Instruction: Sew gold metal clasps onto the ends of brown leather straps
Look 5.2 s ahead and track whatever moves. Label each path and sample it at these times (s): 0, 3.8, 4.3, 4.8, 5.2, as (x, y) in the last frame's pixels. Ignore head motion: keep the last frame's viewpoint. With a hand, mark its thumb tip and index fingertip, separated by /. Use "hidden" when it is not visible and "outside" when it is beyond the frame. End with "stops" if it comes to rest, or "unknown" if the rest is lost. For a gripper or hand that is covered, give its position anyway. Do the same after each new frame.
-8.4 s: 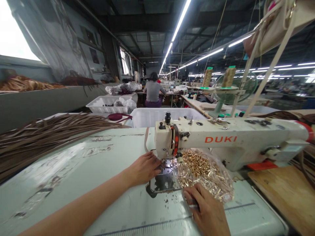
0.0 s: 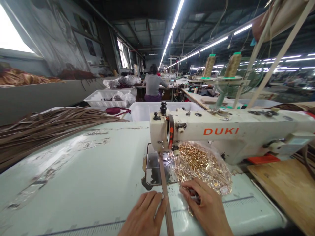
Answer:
brown leather strap: hidden outside (210, 219) (126, 183) (53, 155)

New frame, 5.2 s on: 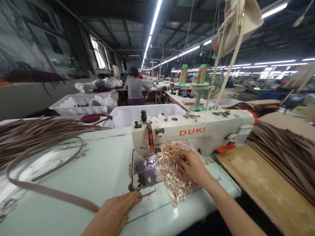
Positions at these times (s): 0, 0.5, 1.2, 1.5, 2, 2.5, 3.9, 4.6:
brown leather strap: (17, 182) (17, 176) outside outside outside outside outside outside
gold metal clasp: hidden hidden hidden (176, 153) (156, 182) (154, 185) (150, 208) (147, 174)
dark metal thread snips: hidden hidden hidden hidden (175, 196) (169, 202) (165, 205) (155, 173)
left hand: (138, 203)/(142, 208) (144, 188)/(145, 195) (144, 193)/(151, 190) (148, 188)/(153, 194) (146, 192)/(151, 193) (145, 195)/(149, 195) (145, 211)/(147, 217) (144, 176)/(146, 179)
right hand: (173, 159)/(173, 165) (170, 154)/(171, 156) (171, 156)/(172, 157) (176, 152)/(176, 153) (167, 190)/(164, 191) (168, 202)/(159, 198) (149, 211)/(153, 213) (149, 178)/(153, 180)

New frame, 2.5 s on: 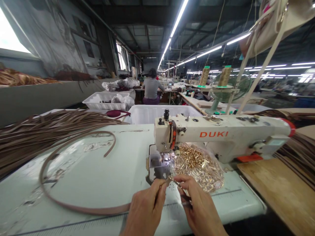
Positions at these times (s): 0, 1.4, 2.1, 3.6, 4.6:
brown leather strap: (42, 178) (43, 179) (52, 161) (87, 144) (88, 144)
gold metal clasp: (173, 180) (169, 200) (164, 169) stops
dark metal thread snips: (187, 199) (184, 200) (171, 170) hidden hidden
left hand: (164, 187)/(167, 189) (164, 201)/(166, 207) (161, 171)/(162, 173) (160, 163)/(164, 164) (160, 163)/(166, 162)
right hand: (186, 198)/(178, 192) (169, 202)/(171, 205) (166, 174)/(169, 176) (168, 165)/(163, 162) (168, 162)/(167, 161)

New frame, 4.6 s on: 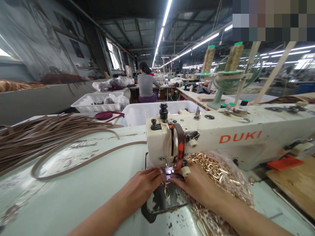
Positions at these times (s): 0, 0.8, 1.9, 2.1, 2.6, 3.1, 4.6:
brown leather strap: (34, 173) (38, 173) (32, 234) (49, 226) (30, 229) (31, 228) (38, 221)
gold metal clasp: (166, 190) (165, 183) hidden hidden hidden hidden hidden
left hand: (161, 182)/(169, 179) (160, 176)/(165, 175) (158, 177)/(160, 176) (159, 175)/(165, 174) (158, 172)/(163, 173) (156, 174)/(163, 172) (179, 235)/(171, 196)
right hand: (172, 178)/(170, 176) (172, 176)/(173, 170) (178, 174)/(174, 172) (177, 171)/(174, 173) (180, 172)/(171, 173) (177, 174)/(176, 174) (173, 185)/(166, 178)

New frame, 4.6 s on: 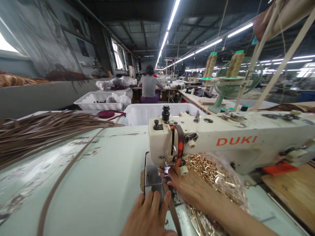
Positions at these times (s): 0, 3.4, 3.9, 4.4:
brown leather strap: (45, 208) hidden (74, 196) (70, 201)

